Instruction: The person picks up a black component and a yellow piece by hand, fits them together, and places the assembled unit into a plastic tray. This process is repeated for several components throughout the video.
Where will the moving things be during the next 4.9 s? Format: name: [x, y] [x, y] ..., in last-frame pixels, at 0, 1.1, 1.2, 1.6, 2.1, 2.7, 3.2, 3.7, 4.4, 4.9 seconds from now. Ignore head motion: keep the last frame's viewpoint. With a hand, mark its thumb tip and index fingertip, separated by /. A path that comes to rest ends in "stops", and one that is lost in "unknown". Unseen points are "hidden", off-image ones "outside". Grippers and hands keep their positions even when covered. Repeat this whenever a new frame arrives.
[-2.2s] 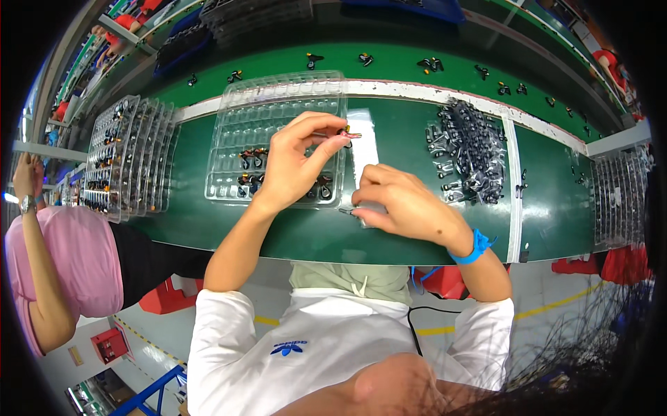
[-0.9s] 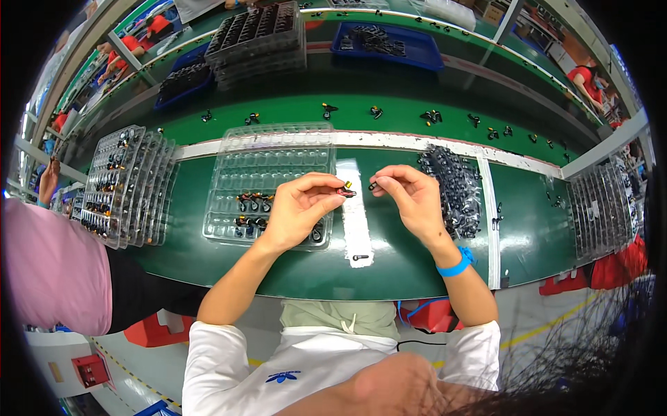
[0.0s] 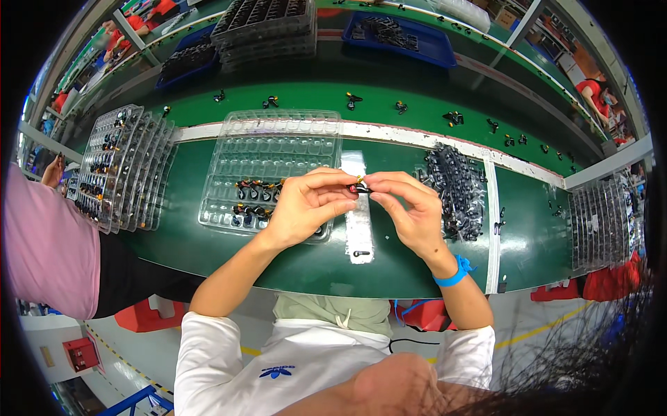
black earbud body with yellow piece: [359, 186] [359, 190] [360, 191] [358, 195] [324, 143] [334, 90] stops
black earbud body with yellow piece: hidden hidden hidden hidden hidden [292, 192] [292, 192] [294, 181] [354, 197] [353, 198]
small black earbud cover: [361, 254] [361, 254] [361, 254] [361, 254] [361, 254] [355, 253] [349, 234] [352, 198] stops
left hand: [349, 206]/[355, 180] [350, 203]/[356, 189] [348, 203]/[354, 190] [348, 204]/[354, 193] [316, 144]/[319, 133] [351, 221]/[358, 213] [298, 176]/[299, 168] [299, 184]/[302, 173] [337, 207]/[347, 191] [343, 212]/[347, 189]
right hand: [375, 195]/[372, 185] [367, 202]/[367, 192] [366, 204]/[366, 191] [363, 207]/[364, 198] [365, 200]/[364, 195] [365, 257]/[369, 247] [356, 240]/[357, 233] [358, 206]/[356, 196] [362, 208]/[359, 197] [361, 211]/[359, 202]

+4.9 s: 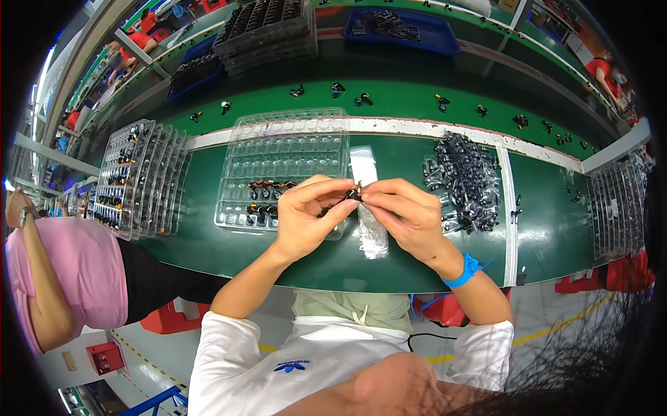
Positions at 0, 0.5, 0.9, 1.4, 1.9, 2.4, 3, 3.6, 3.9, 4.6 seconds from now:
black earbud body with yellow piece: [354, 192] [359, 198] [360, 199] [355, 157] [346, 101] stops
clear film strip of black covers: hidden hidden hidden hidden hidden hidden [486, 153] [528, 144] [532, 168] [421, 142]
left hand: [351, 208]/[353, 184] [350, 209]/[353, 193] [346, 203]/[351, 191] [296, 95]/[292, 88] [297, 175]/[292, 144] [390, 208]/[405, 175] [462, 188]/[468, 161] [460, 187]/[467, 161] [460, 186]/[473, 161] [396, 240]/[412, 196]
right hand: [369, 206]/[366, 197] [366, 212]/[366, 202] [363, 208]/[362, 202] [366, 199]/[366, 189] [365, 213]/[363, 202] [485, 149]/[486, 147] [495, 161]/[490, 153] [552, 166]/[550, 138] [552, 156]/[552, 143] [446, 118]/[442, 111]

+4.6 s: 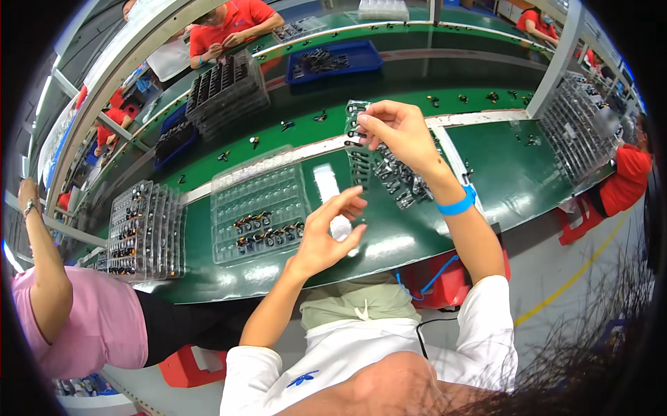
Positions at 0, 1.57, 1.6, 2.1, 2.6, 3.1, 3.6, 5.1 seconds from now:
black earbud body with yellow piece: [266, 218] [266, 218] [266, 218] [266, 218] [266, 218] [262, 221] [257, 213] [304, 183]
clear film strip of black covers: [357, 146] [334, 207] stops
small black earbud cover: hidden hidden hidden hidden hidden [328, 170] [328, 182] [325, 200]
left hand: [359, 226]/[356, 185] [342, 255]/[347, 245] [343, 256]/[348, 246] [348, 262]/[349, 249] [345, 266]/[347, 250] [265, 217]/[259, 213] [263, 214]/[258, 199] [324, 213]/[320, 194]
right hand: [361, 119]/[359, 115] [331, 174]/[331, 162] [331, 176]/[329, 163] [331, 178]/[324, 173] [325, 167]/[327, 173] [332, 171]/[328, 173] [334, 185]/[328, 180] [337, 206]/[330, 196]

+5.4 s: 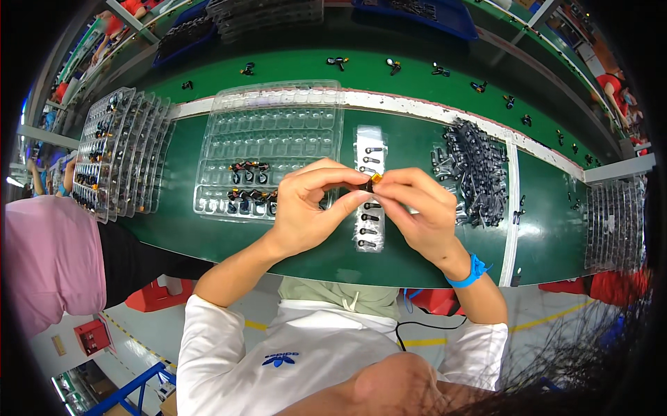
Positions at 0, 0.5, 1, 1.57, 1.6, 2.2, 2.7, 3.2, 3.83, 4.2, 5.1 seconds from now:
black earbud body with yellow piece: [371, 182] [380, 185] [355, 141] [352, 64] stops
black earbud body with yellow piece: [262, 173] [262, 173] hidden hidden hidden [257, 165] [264, 154] [366, 175] [371, 186] [374, 189] [327, 55]
small black earbud cover: hidden hidden hidden hidden hidden [373, 154] [374, 162] [368, 177] [367, 185] [368, 188] hidden
left hand: [362, 198]/[366, 178] [359, 203]/[364, 189] [326, 138]/[333, 126] [282, 138]/[285, 128] [276, 143]/[278, 133] [271, 165]/[268, 153] [274, 154]/[266, 140] [343, 160]/[355, 155] [353, 193]/[361, 175] [353, 190]/[364, 178] [281, 107]/[283, 98]
right hand: [380, 198]/[379, 186] [373, 203]/[376, 195] [384, 171]/[382, 161] [375, 171]/[376, 170] [375, 170]/[376, 169] [384, 162]/[379, 153] [382, 171]/[380, 157] [378, 186]/[377, 173] [374, 193]/[374, 180] [370, 195]/[371, 186] [384, 161]/[378, 150]

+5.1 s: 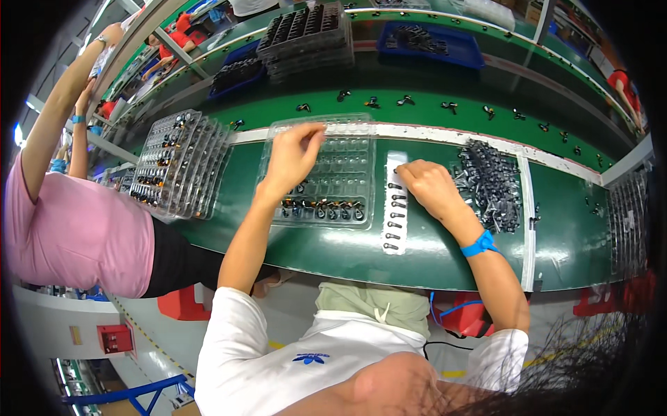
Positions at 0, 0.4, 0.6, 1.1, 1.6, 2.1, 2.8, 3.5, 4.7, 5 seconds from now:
black earbud body with yellow piece: [300, 187] [295, 182] [293, 180] [380, 170] [383, 179] [386, 178] [386, 174] [388, 99] stops
small black earbud cover: [398, 171] [403, 162] [401, 166] [395, 176] [387, 187] [390, 191] [386, 182] hidden hidden hidden
left hand: [322, 137]/[323, 130] [301, 182]/[294, 174] [300, 180]/[297, 169] [372, 179]/[373, 158] [376, 195]/[378, 175] [381, 201]/[382, 180] [373, 184]/[375, 164] [341, 181]/[339, 175] [368, 189]/[376, 178] [368, 195]/[375, 184]
right hand: [408, 182]/[402, 172] [409, 173]/[404, 162] [410, 174]/[407, 164] [405, 186]/[404, 177] [397, 197]/[393, 185] [396, 199]/[393, 188] [397, 188]/[395, 177] [402, 194]/[396, 184] [393, 197]/[390, 186] [393, 198]/[389, 187]

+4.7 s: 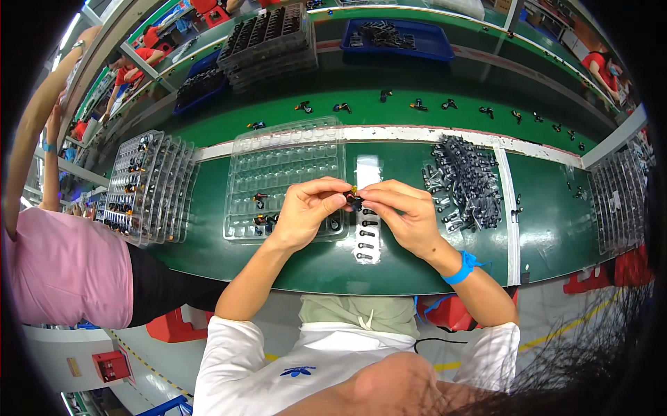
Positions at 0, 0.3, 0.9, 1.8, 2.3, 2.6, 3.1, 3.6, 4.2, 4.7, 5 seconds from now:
black earbud body with yellow piece: [352, 198] [351, 197] [357, 195] [317, 117] stops
black earbud body with yellow piece: [335, 224] [335, 224] [335, 224] [335, 224] [338, 218] [342, 186] [355, 196] [355, 199] [358, 200] [358, 202] [348, 176]
small black earbud cover: hidden hidden hidden [369, 204] [367, 201] [371, 187] [357, 201] [355, 203] [358, 205] [359, 206] hidden
left hand: [340, 199]/[348, 187] [340, 205]/[347, 193] [348, 210]/[350, 200] [303, 149]/[302, 142] [334, 214]/[328, 202] [336, 196]/[336, 183] [347, 209]/[349, 189] [349, 215]/[350, 197] [351, 215]/[354, 199] [349, 212]/[351, 202] [335, 181]/[336, 169]
right hand: [367, 205]/[362, 194] [366, 207]/[362, 196] [365, 210]/[360, 200] [381, 212]/[375, 205] [377, 213]/[372, 206] [379, 194]/[371, 184] [370, 204]/[366, 195] [369, 209]/[366, 199] [369, 210]/[365, 200] [364, 209]/[364, 202] [373, 196]/[372, 187]

